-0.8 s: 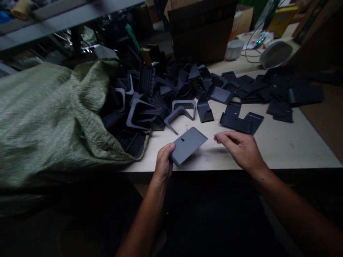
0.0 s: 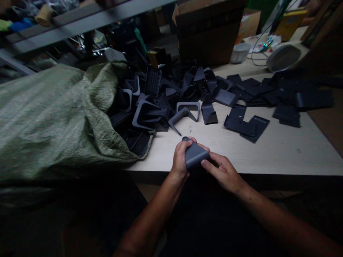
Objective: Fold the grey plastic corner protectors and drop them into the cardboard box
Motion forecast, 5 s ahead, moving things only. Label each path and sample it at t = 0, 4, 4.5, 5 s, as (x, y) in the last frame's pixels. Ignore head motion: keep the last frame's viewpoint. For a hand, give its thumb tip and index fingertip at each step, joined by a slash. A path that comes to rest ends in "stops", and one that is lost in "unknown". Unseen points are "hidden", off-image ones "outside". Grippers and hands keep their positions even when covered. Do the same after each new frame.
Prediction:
left hand: (191, 141)/(194, 142) (121, 221)/(124, 220) (144, 206)/(146, 208) (161, 149)/(159, 142)

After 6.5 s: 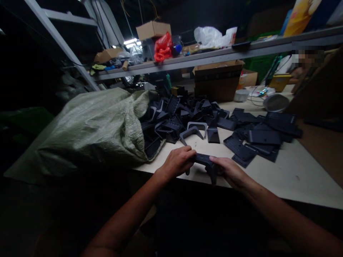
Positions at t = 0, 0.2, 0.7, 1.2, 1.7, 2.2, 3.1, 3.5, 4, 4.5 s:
grey ribbed U-shaped plastic piece: (204, 161) (206, 159) (180, 175) (180, 186) (177, 194) (179, 182) (180, 178) (182, 178) (188, 178) (187, 187)
flat grey plastic plate with keyhole: (237, 146) (237, 146) (234, 145) (237, 140) (214, 156) (190, 179) (188, 177) (187, 182) (193, 190) (192, 195)
left hand: (191, 161)/(195, 158) (184, 157)/(182, 157) (183, 174)/(188, 167) (176, 183)/(192, 186) (157, 176)/(181, 175) (165, 168)/(182, 165) (167, 165)/(185, 164) (171, 166)/(186, 165) (186, 178)/(195, 165) (181, 164)/(183, 170)
right hand: (211, 156)/(208, 163) (214, 159)/(210, 162) (224, 152)/(229, 143) (242, 141)/(241, 139) (214, 159)/(217, 149) (192, 192)/(190, 175) (188, 192)/(187, 176) (185, 196)/(184, 180) (190, 173)/(189, 175) (188, 190)/(188, 187)

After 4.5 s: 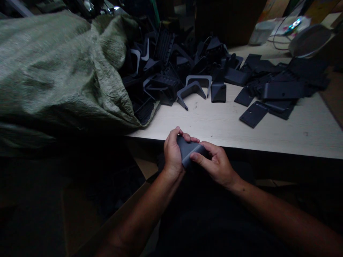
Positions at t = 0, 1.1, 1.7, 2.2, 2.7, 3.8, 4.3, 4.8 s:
grey ribbed U-shaped plastic piece: (189, 150) (209, 150) (197, 133) (190, 145) (195, 146) (205, 151) (215, 144) (212, 155)
flat grey plastic plate with keyhole: (194, 158) (213, 152) (200, 132) (191, 156) (199, 156) (207, 149) (210, 155) (215, 167)
left hand: (181, 126)/(183, 133) (194, 133)/(194, 146) (185, 133)/(185, 140) (186, 127)/(197, 133) unknown
right hand: (191, 154)/(190, 151) (204, 133)/(214, 145) (208, 131)/(203, 142) (196, 156)/(194, 157) (200, 152)/(195, 151) (226, 129)/(222, 131) (218, 153)/(207, 148) (213, 166)/(206, 161)

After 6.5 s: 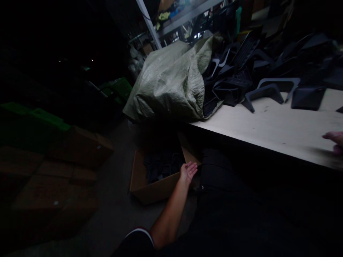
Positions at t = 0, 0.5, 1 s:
left hand: (187, 160)/(191, 161) (213, 130)/(211, 129) (238, 90)/(235, 83)

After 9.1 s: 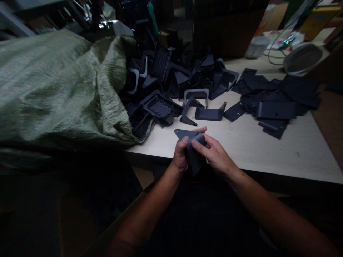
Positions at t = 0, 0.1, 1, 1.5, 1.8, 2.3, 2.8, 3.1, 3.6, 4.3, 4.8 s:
grey ribbed U-shaped plastic piece: (190, 143) (191, 145) (196, 157) (196, 155) (200, 150) (193, 137) (186, 150) (189, 152) (183, 153) (180, 150) (195, 160)
flat grey plastic plate with keyhole: (197, 154) (196, 157) (200, 165) (199, 157) (203, 150) (196, 136) (187, 163) (193, 163) (188, 162) (186, 157) (198, 160)
left hand: (186, 135)/(200, 130) (182, 131)/(198, 130) (203, 150)/(190, 157) (192, 137)/(184, 149) (192, 140)/(187, 148) (183, 137)/(179, 145) (187, 136)/(192, 137) (187, 139)/(188, 138) (178, 136)/(180, 137) (173, 134)/(176, 135) (179, 141)/(183, 149)
right hand: (192, 142)/(189, 137) (192, 144)/(188, 140) (190, 161)/(197, 158) (199, 140)/(202, 149) (202, 127)/(207, 137) (199, 136)/(192, 143) (187, 163)/(187, 165) (190, 158)/(189, 159) (198, 158)/(190, 157) (192, 150)/(186, 152) (199, 145)/(201, 157)

